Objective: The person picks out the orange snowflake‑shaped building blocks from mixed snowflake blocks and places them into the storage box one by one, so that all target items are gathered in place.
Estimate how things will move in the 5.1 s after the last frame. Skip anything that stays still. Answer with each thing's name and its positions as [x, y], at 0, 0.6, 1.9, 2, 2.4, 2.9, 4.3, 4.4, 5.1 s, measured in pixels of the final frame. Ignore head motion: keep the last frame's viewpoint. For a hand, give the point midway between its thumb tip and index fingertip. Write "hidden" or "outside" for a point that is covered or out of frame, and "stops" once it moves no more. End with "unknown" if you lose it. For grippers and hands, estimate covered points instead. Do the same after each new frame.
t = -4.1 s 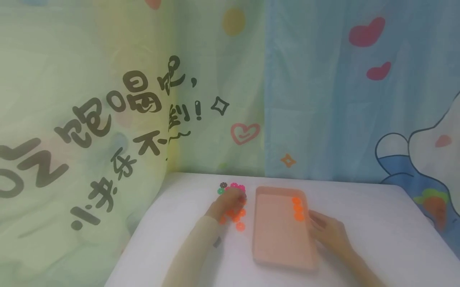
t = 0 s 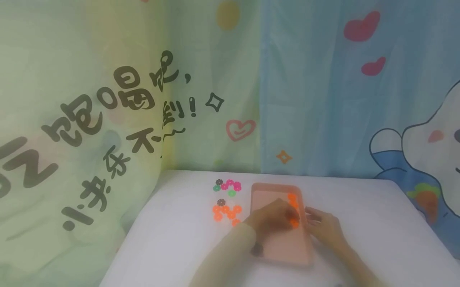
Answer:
left hand: [285, 231] [285, 233] [299, 204] [298, 200] [272, 189] [249, 197] [245, 209] stops

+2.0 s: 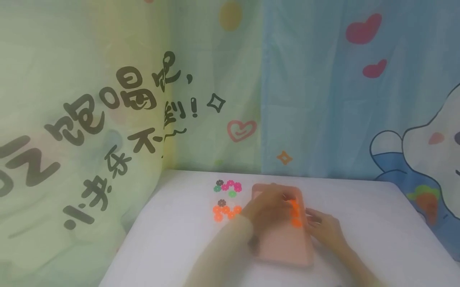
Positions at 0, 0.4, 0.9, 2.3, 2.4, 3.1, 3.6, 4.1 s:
left hand: [299, 201] [273, 190] [249, 198] [245, 209] stops

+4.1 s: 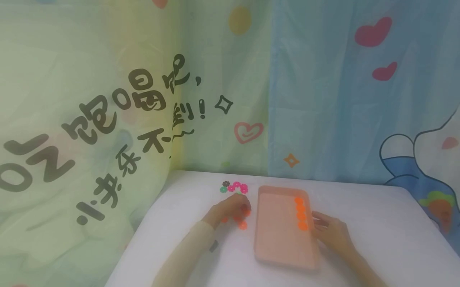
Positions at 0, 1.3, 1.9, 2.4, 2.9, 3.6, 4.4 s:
orange snowflake block: [247, 213] [248, 210] [248, 211] [247, 207] [252, 207] [263, 209] [290, 221]
left hand: [252, 211] [254, 209] [254, 211] [254, 205] [258, 204] [270, 206] [294, 217]

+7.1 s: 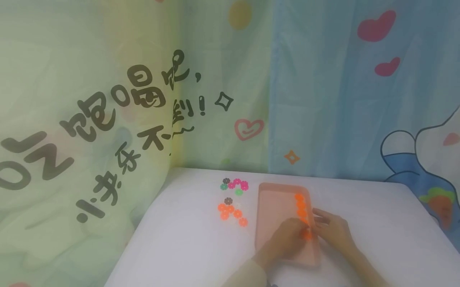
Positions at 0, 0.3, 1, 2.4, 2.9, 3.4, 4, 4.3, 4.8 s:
orange snowflake block: [222, 207] [222, 207] [222, 207] [222, 207] [222, 207] [223, 208] [222, 207] [223, 205] [233, 201]
left hand: [310, 229] [309, 227] [309, 223] [232, 199] [227, 202] [231, 202] [228, 202] [228, 201] [239, 197]

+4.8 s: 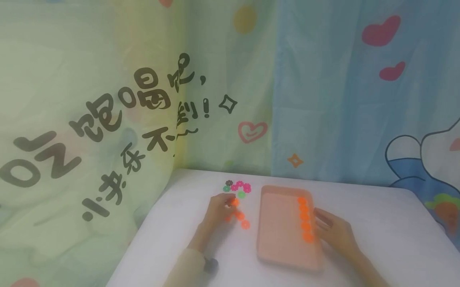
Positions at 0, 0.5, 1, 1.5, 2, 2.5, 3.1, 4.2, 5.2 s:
orange snowflake block: [235, 203] [255, 209] [275, 220] [292, 229] [305, 240] [308, 247] stops
left hand: [241, 199] [261, 206] [280, 216] [297, 225] [308, 236] [309, 242] [311, 242] [313, 239] [259, 203]

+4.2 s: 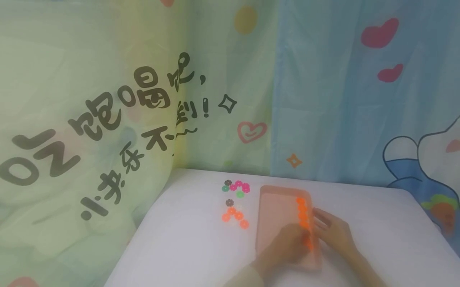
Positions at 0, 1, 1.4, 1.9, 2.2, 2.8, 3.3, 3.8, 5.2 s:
left hand: [311, 238] [258, 202] [243, 202] [231, 209] [230, 211] [231, 210] [231, 209] [232, 212] [236, 209]

